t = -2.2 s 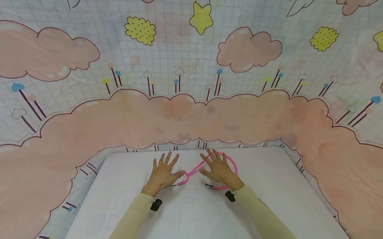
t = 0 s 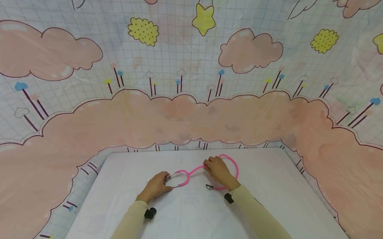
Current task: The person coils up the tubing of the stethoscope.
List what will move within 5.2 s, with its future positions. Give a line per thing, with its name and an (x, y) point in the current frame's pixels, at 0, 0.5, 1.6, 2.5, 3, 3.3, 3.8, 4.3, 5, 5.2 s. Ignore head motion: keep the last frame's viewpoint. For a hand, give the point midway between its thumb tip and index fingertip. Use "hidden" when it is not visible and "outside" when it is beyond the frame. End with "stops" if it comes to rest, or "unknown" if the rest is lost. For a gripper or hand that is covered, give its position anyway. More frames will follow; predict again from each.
pink stethoscope: (197, 169) (196, 163) (200, 161) (198, 158) (200, 165) (203, 170) (205, 176) (205, 176) (203, 175) (202, 173)
left hand: (168, 183) (166, 179) (172, 172) (174, 170) (179, 177) (184, 182) (190, 184) (190, 183) (187, 178) (186, 177)
right hand: (200, 167) (199, 164) (213, 162) (207, 164) (206, 159) (204, 154) (196, 154) (192, 158) (191, 165) (191, 166)

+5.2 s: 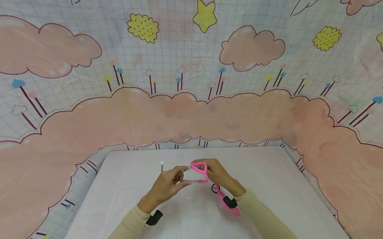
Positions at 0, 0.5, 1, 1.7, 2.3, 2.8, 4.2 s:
pink stethoscope: (202, 173) (200, 169) (194, 166) (188, 163) (187, 161) (184, 159) (197, 171)
left hand: (186, 176) (185, 169) (181, 165) (175, 160) (174, 158) (172, 158) (187, 172)
right hand: (191, 165) (191, 174) (188, 177) (189, 185) (195, 179) (199, 177) (197, 164)

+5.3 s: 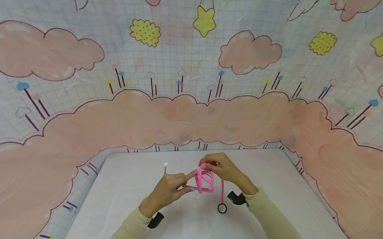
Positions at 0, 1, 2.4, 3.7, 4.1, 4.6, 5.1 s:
pink stethoscope: (205, 180) (203, 176) (186, 158) (189, 162) (195, 170) (198, 175) (200, 179)
left hand: (192, 182) (191, 177) (175, 160) (178, 164) (184, 171) (188, 175) (190, 179)
right hand: (196, 167) (191, 169) (194, 177) (197, 185) (200, 183) (200, 180) (200, 178)

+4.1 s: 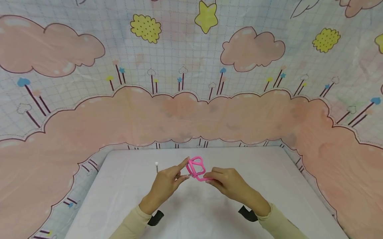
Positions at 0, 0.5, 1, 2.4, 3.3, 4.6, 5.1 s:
pink stethoscope: (196, 168) (199, 173) (201, 177) (207, 187) (194, 166) (187, 162) (190, 164)
left hand: (185, 169) (189, 173) (191, 177) (196, 186) (184, 168) (178, 164) (180, 166)
right hand: (201, 181) (201, 178) (201, 175) (201, 173) (194, 173) (195, 182) (193, 179)

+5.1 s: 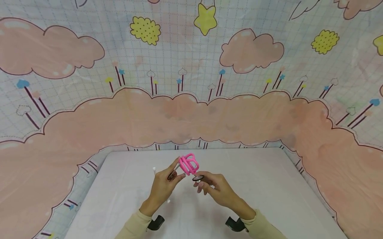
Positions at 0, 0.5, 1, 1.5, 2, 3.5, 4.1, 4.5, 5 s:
pink stethoscope: (189, 165) (191, 167) (193, 167) (193, 167) (195, 169) (196, 170) (197, 172) stops
left hand: (179, 167) (181, 169) (184, 169) (183, 171) (186, 173) (187, 173) stops
right hand: (192, 180) (197, 174) (195, 174) (194, 174) (196, 170) (195, 168) (195, 171) stops

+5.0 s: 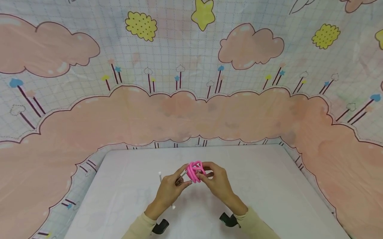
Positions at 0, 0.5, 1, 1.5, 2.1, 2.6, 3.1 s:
right hand: (194, 170) (196, 169) (198, 166) (199, 167) (199, 167) (198, 166) (199, 163)

